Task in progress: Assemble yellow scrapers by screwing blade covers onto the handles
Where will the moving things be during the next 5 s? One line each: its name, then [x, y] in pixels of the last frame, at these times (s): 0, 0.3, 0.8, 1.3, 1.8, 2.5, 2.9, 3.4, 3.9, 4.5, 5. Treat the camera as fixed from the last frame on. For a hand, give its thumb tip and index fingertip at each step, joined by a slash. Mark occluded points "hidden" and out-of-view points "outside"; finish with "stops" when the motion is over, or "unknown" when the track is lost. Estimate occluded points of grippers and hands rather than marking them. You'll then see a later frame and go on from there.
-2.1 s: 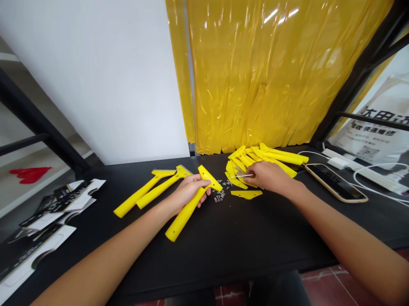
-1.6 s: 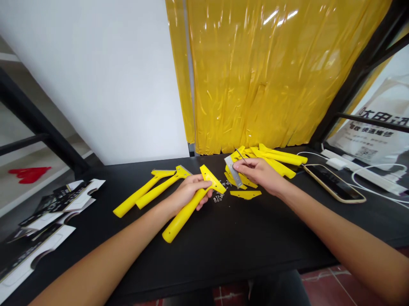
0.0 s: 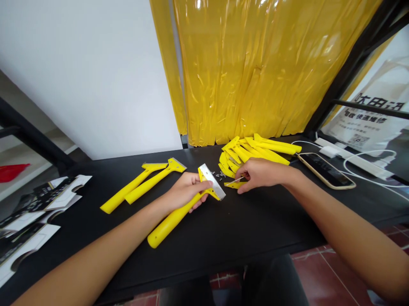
yellow scraper handle: [180, 214] [180, 213] [180, 213] [180, 214] [180, 216] [179, 214] [178, 212] [172, 202] stops
small screwdriver: [242, 178] [239, 176] [241, 175] [238, 157] [225, 166] [219, 172] [218, 175] [234, 162] [224, 174] [230, 172] [226, 174]
metal scraper blade: [212, 181] [212, 182] [212, 182] [213, 183] [213, 186] [215, 182] [217, 185] [205, 172] [203, 170] stops
yellow blade cover: [236, 184] [236, 182] [237, 179] [240, 171] [221, 183] [213, 186] [213, 188] [201, 175] [198, 173] stops
left hand: [216, 183]/[207, 197] [215, 183]/[208, 197] [216, 184]/[208, 197] [216, 185]/[208, 197] [217, 187]/[210, 196] [216, 190]/[210, 197] [215, 190]/[218, 196] [205, 177]/[198, 184] [202, 174]/[195, 186] [203, 174]/[194, 183] [203, 174]/[195, 183]
right hand: [240, 191]/[242, 185] [241, 188]/[236, 178] [244, 184]/[238, 179] [235, 168]/[247, 173] [217, 181]/[219, 183] [210, 184]/[221, 191] [211, 186]/[223, 193] [220, 167]/[222, 173] [219, 180]/[218, 180] [225, 179]/[223, 177] [223, 179]/[221, 177]

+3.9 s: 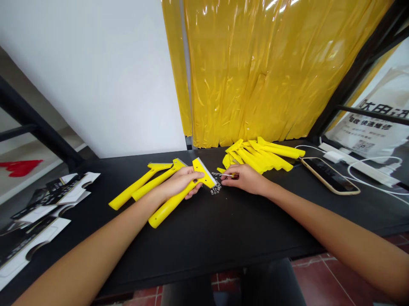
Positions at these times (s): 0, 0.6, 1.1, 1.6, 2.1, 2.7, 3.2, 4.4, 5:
yellow scraper handle: [177, 199] [178, 198] [177, 199] [178, 199] [183, 207] [191, 224] [190, 225] [190, 226] [186, 212]
small screwdriver: [228, 175] [233, 173] [229, 176] [228, 176] [231, 170] [223, 196] [222, 187] [224, 170] [222, 172]
metal scraper blade: [207, 171] [206, 170] [207, 171] [207, 171] [216, 175] [228, 190] [228, 191] [228, 192] [226, 195]
yellow blade cover: [203, 173] [203, 172] [203, 173] [204, 173] [212, 177] [222, 190] [222, 191] [222, 191] [220, 194]
left hand: [206, 174]/[199, 186] [207, 174]/[199, 183] [207, 174]/[199, 183] [207, 175]/[199, 182] [214, 180]/[208, 189] [227, 190]/[218, 201] [224, 194]/[221, 200] [225, 196]/[220, 203] [222, 195]/[218, 209]
right hand: [222, 181]/[222, 181] [229, 180]/[226, 178] [226, 180]/[224, 179] [225, 179]/[224, 180] [222, 172]/[221, 171] [224, 184]/[217, 187] [222, 185]/[216, 185] [217, 188]/[221, 185] [215, 185]/[219, 185]

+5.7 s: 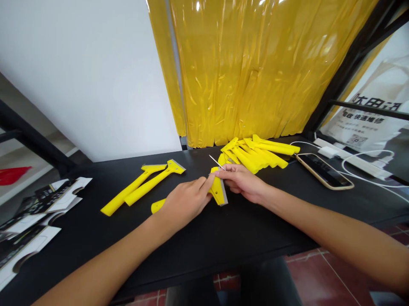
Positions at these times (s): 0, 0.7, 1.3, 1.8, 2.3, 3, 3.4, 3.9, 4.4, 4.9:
yellow scraper handle: [185, 196] [170, 196] [169, 208] [166, 211] [171, 223] [172, 212] [166, 204] stops
small screwdriver: [220, 166] [226, 172] [223, 165] [206, 169] [209, 167] [214, 153] [211, 169] [210, 169] [211, 171] [211, 165]
metal scraper blade: [223, 189] [188, 158] [193, 167] [188, 162] [191, 166] [187, 164] [179, 157] [179, 157] [182, 159] [178, 156]
yellow blade cover: [217, 188] [187, 163] [192, 172] [186, 169] [189, 173] [187, 171] [178, 163] [178, 163] [181, 165] [177, 162]
left hand: [207, 194]/[213, 179] [197, 168]/[197, 177] [200, 178]/[198, 191] [198, 177]/[196, 186] [199, 183]/[198, 193] [196, 176]/[198, 186] [189, 169]/[189, 176] [190, 170]/[191, 177] [190, 172]/[190, 181] [187, 170]/[187, 178]
right hand: [214, 173]/[223, 177] [224, 180]/[222, 179] [218, 173]/[218, 174] [200, 175]/[200, 178] [202, 178]/[204, 183] [215, 160]/[207, 158] [213, 173]/[211, 171] [213, 173]/[211, 172] [210, 175]/[212, 174] [216, 168]/[215, 166]

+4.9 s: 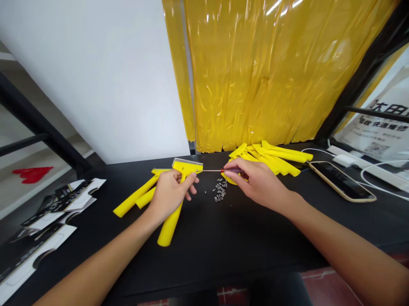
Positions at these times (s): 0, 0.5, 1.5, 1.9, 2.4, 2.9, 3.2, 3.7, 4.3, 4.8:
right hand: [227, 174]/[226, 172] [224, 176]/[227, 174] [225, 174]/[232, 177] [223, 174]/[230, 178] [227, 164]/[241, 189] [224, 178]/[225, 178] [221, 172]/[216, 174] [225, 168]/[219, 173] [222, 178]/[222, 178] [223, 179]/[221, 174]

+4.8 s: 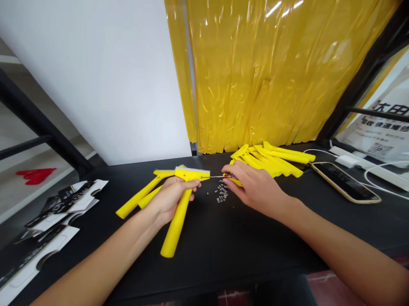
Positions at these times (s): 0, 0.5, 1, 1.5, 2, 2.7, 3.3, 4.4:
yellow scraper handle: [180, 214] [171, 204] [176, 213] [179, 219] [174, 212] [172, 190] [174, 197] [176, 197]
metal scraper blade: [193, 169] [188, 161] [189, 164] [195, 171] [188, 163] [191, 166] [196, 187] [195, 187]
yellow blade cover: [192, 175] [187, 168] [188, 171] [194, 177] [187, 169] hidden hidden hidden
left hand: [204, 182]/[200, 185] [195, 176]/[188, 187] [201, 178]/[197, 185] [206, 185]/[202, 187] [198, 177]/[193, 191] [191, 173]/[194, 165] [190, 182]/[192, 173] [190, 182]/[192, 178]
right hand: [226, 180]/[224, 175] [223, 178]/[229, 187] [227, 186]/[220, 187] [228, 183]/[220, 175] [226, 180]/[227, 178] [226, 174]/[224, 182] [220, 184]/[220, 186] [222, 179]/[219, 191]

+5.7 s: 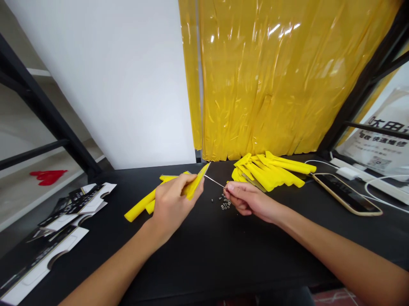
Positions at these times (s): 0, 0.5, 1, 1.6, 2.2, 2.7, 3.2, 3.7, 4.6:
yellow scraper handle: [184, 192] [185, 189] [188, 205] [177, 213] [181, 207] [175, 215] [175, 211] [180, 206] [184, 207]
small screwdriver: [221, 185] [222, 182] [230, 172] [249, 161] [245, 167] [239, 184] [237, 189] stops
metal scraper blade: [201, 178] [198, 173] [201, 165] [199, 177] [202, 176] [200, 178] [202, 175] [205, 173] [209, 174]
yellow blade cover: hidden hidden [200, 171] [197, 182] [200, 181] [199, 184] [200, 181] [203, 177] [207, 179]
left hand: [198, 181]/[196, 180] [200, 180]/[198, 177] [202, 177]/[205, 173] [201, 189]/[196, 189] [197, 176]/[194, 178] [191, 167]/[186, 176] [197, 181]/[190, 170] [202, 180]/[202, 179] [206, 183]/[206, 180]
right hand: [227, 187]/[228, 198] [230, 184]/[231, 197] [234, 172]/[234, 184] [252, 166]/[254, 167] [241, 172]/[239, 170] [234, 190]/[238, 193] [235, 193]/[233, 194] [236, 195]/[231, 196] [238, 193]/[233, 192]

